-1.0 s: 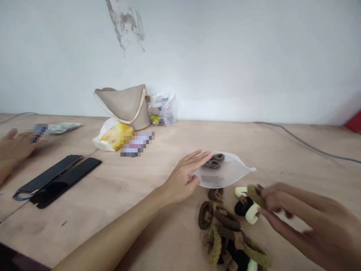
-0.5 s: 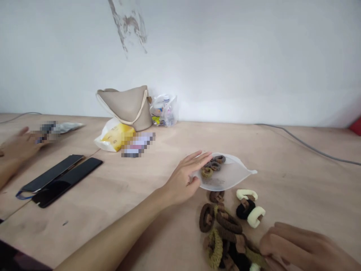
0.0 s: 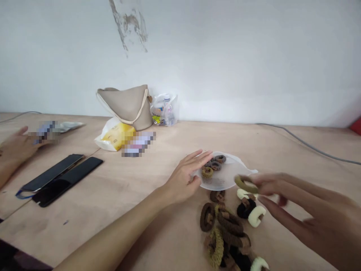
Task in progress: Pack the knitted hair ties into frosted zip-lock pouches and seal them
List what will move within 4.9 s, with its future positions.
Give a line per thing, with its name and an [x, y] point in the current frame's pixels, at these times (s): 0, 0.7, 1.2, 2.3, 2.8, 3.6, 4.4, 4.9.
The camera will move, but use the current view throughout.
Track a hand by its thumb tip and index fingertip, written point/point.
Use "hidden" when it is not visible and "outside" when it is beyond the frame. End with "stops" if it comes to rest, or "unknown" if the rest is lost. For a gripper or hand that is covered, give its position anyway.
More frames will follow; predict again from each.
frosted zip-lock pouch: [225, 171] [225, 172] [225, 173] [225, 173] [224, 173] [224, 174] [217, 169] [218, 170]
olive knitted hair tie: [246, 184] [209, 170] [209, 170] [209, 170] [209, 170] [209, 170] hidden hidden
olive knitted hair tie: hidden hidden [231, 191] [218, 170] stops
brown knitted hair tie: [208, 217] [208, 217] [208, 217] [208, 217] [206, 208] hidden hidden hidden
brown knitted hair tie: [230, 221] [230, 221] [230, 221] [230, 221] [230, 221] [230, 221] [230, 221] [243, 202]
left hand: [194, 179]/[216, 156] [194, 179]/[215, 157] [195, 179]/[215, 156] [194, 180]/[216, 156] [194, 179]/[216, 156] [193, 177]/[215, 154] [191, 174]/[210, 149] [191, 175]/[210, 149]
right hand: [270, 207]/[262, 202] [237, 214]/[227, 206] [241, 195]/[236, 191] [222, 227]/[221, 237] [214, 225]/[208, 231] [238, 214]/[227, 215] [267, 192]/[261, 188] [254, 206]/[244, 209]

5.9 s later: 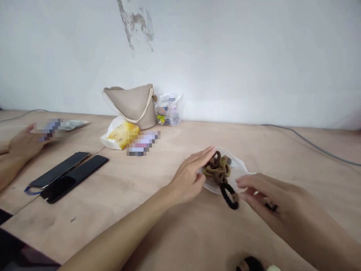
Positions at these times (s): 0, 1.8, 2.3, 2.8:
black knitted hair tie: [230, 196] [216, 185] stops
right hand: [250, 191]/[241, 191] [234, 200]/[227, 206] [266, 226]/[247, 208] [272, 219]/[266, 221]

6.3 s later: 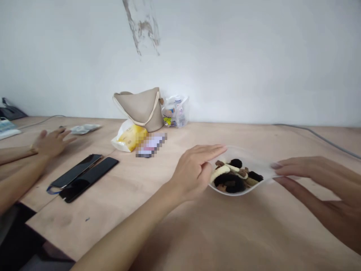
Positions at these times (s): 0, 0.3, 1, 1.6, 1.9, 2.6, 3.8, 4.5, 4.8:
frosted zip-lock pouch: [240, 172] [249, 183] [218, 176] [260, 175] [257, 226] [251, 217] [248, 220] [239, 208] [246, 211]
left hand: [208, 164]/[230, 151] [219, 178]/[215, 153] [322, 192]/[309, 183] [207, 158]/[209, 161] [239, 198]/[234, 172] [268, 239]/[246, 187] [200, 226]/[217, 233] [189, 212]/[200, 219] [198, 201]/[199, 203]
right hand: [279, 182]/[274, 177] [286, 178]/[288, 160] [304, 191]/[299, 193] [337, 187]/[328, 187] unknown

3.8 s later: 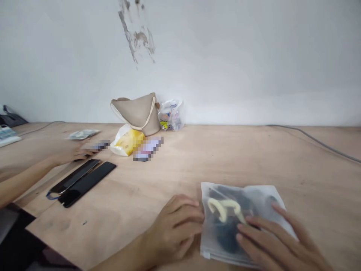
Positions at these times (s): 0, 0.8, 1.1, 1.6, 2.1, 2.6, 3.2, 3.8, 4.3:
frosted zip-lock pouch: [240, 222] [231, 210] [240, 214] [240, 187] [241, 189] [233, 150] [230, 151] [248, 164] [250, 169]
left hand: [193, 229]/[207, 235] [183, 215]/[192, 222] [191, 204]/[193, 206] [209, 186]/[209, 190] [202, 181]/[204, 180] [202, 154]/[202, 161] [213, 152]/[213, 156] [222, 165]/[226, 169] [213, 169]/[211, 178]

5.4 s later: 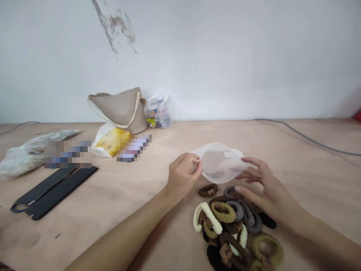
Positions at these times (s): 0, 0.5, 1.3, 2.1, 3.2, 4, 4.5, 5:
gray knitted hair tie: [233, 193] [233, 192] hidden [202, 160] stops
gray knitted hair tie: [235, 211] [235, 211] [235, 211] [234, 167] hidden hidden hidden hidden
gray knitted hair tie: [248, 214] [248, 214] [248, 214] [248, 214] [245, 208] [220, 175] [210, 162] [210, 162]
gray knitted hair tie: [255, 224] [255, 224] [255, 224] [255, 224] [255, 224] [255, 224] [266, 228] [233, 187]
black knitted hair tie: [266, 219] [266, 219] [266, 219] [266, 219] [266, 219] [266, 219] [266, 219] [269, 211]
left hand: [198, 162]/[200, 166] [191, 160]/[203, 149] [198, 170]/[209, 152] stops
right hand: [238, 188]/[241, 162] [245, 202]/[233, 203] [243, 205]/[231, 204] [249, 186]/[241, 184] [261, 212]/[255, 213] [247, 191]/[228, 169] [275, 229]/[254, 223] [258, 204]/[234, 197]

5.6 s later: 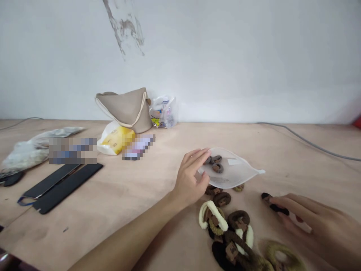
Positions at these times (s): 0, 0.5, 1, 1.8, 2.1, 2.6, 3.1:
frosted zip-lock pouch: [229, 168] [227, 167] [227, 167] [224, 165] [220, 162] [218, 162] [222, 164]
black knitted hair tie: [274, 204] [254, 195] hidden hidden hidden hidden [254, 197]
brown knitted hair tie: [239, 220] [239, 220] [246, 195] [211, 165] hidden hidden hidden
brown knitted hair tie: [222, 199] [222, 199] [222, 199] [229, 187] [209, 162] hidden hidden
brown knitted hair tie: [213, 190] [213, 190] [213, 190] [213, 190] [210, 188] [216, 163] [220, 168]
left hand: [204, 172]/[213, 153] [201, 170]/[211, 151] [202, 171]/[212, 152] [201, 171]/[209, 149] [199, 166]/[206, 146] [198, 169]/[210, 149] [198, 169]/[211, 150]
right hand: [287, 212]/[269, 204] [277, 216]/[253, 207] [264, 211]/[251, 207] [248, 200]/[238, 201] [232, 200]/[214, 199] [240, 186]/[230, 186] unknown

